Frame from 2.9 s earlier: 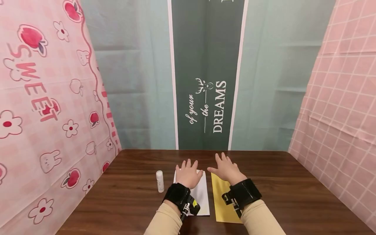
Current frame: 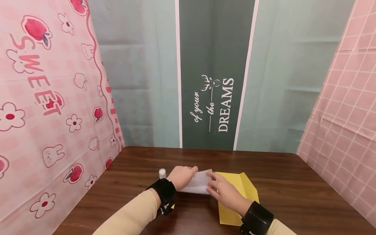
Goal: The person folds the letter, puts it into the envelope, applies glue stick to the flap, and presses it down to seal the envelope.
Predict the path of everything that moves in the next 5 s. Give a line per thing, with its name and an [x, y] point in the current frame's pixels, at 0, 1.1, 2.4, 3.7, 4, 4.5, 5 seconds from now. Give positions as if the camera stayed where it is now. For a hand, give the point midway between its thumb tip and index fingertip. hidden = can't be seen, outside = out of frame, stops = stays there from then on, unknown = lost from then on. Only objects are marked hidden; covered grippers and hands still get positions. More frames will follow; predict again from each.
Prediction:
white letter paper: [197, 183] [188, 180] [191, 191] stops
left hand: [197, 176] [182, 173] [182, 205] [198, 195] [198, 196] [198, 196] [191, 194]
right hand: [211, 194] [214, 176] [211, 209] [199, 195] stops

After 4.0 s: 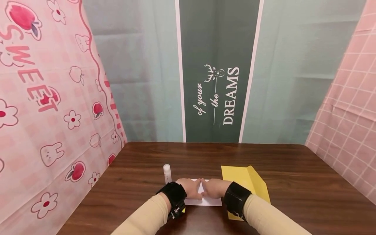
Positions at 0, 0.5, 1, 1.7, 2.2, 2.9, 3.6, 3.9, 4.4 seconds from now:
left hand: [205, 192] [205, 192] [197, 191] [201, 196] stops
right hand: [205, 191] [205, 191] [206, 189] [208, 187] [210, 188] [221, 188] unknown

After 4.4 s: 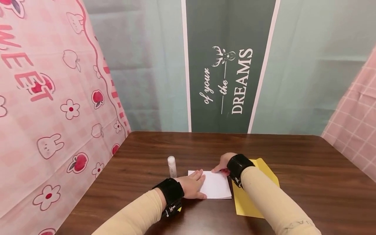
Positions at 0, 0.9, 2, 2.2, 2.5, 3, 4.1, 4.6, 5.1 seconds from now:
left hand: [210, 190] [211, 189] [210, 181] [208, 175] [206, 176] [207, 176] [191, 177] [202, 172] [206, 173]
right hand: [221, 175] [227, 170] [218, 191] [218, 192] unknown

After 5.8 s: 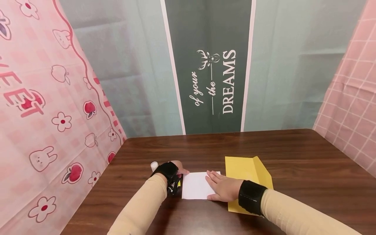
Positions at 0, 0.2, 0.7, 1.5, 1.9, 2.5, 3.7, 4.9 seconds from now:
white letter paper: [201, 185] [201, 186] [201, 186] [206, 177] [201, 184] stops
left hand: [187, 177] [185, 176] [190, 176] [195, 169] [199, 171] [195, 192] [210, 206] [210, 206]

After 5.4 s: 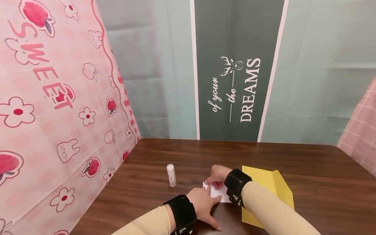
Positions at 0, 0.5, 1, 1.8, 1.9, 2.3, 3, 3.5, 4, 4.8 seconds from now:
white letter paper: [218, 193] [218, 193] [218, 193] [219, 192] [219, 192] [219, 192] [219, 192] [222, 188] [236, 179] [289, 175]
left hand: [227, 217] [227, 216] [227, 217] [227, 217] [227, 217] [227, 216] [226, 216] [220, 211] [220, 213] unknown
right hand: [213, 188] [212, 187] [211, 188] [226, 187] [229, 187] [238, 186] [224, 189] [231, 183] [248, 178] [305, 178]

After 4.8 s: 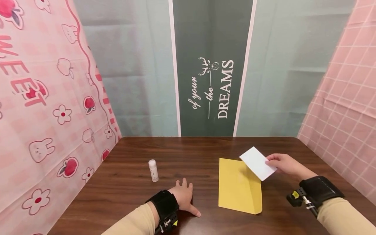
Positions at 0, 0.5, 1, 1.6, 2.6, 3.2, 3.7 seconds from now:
white letter paper: [258, 163] [272, 171] [272, 173] [272, 176] stops
yellow envelope: [239, 186] [239, 186] [239, 186] [235, 185] [208, 185] [210, 182] [208, 180]
right hand: [271, 165] [287, 173] unknown

